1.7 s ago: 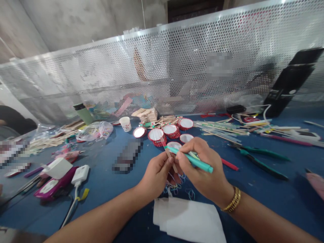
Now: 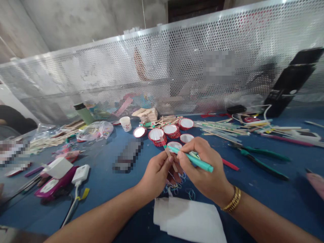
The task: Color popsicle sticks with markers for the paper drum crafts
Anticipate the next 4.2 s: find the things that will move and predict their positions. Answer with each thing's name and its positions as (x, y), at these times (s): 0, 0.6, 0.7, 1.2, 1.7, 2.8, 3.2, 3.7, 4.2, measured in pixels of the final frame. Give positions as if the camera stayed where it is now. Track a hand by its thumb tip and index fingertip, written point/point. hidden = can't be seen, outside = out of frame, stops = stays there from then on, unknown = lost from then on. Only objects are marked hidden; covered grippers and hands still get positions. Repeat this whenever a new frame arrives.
teal marker: (191, 159) (188, 161) (190, 158) (191, 158) (192, 156) (180, 151) (180, 150) (180, 152) (183, 148)
left hand: (178, 155)/(177, 166) (178, 155)/(176, 166) (178, 155)/(176, 166) (178, 155)/(176, 166) (177, 154)/(176, 164) (171, 151)/(172, 158) stops
right hand: (182, 152)/(185, 158) (180, 154)/(184, 161) (182, 153)/(185, 160) (182, 152)/(185, 159) (183, 149)/(185, 154) (175, 147)/(176, 151) stops

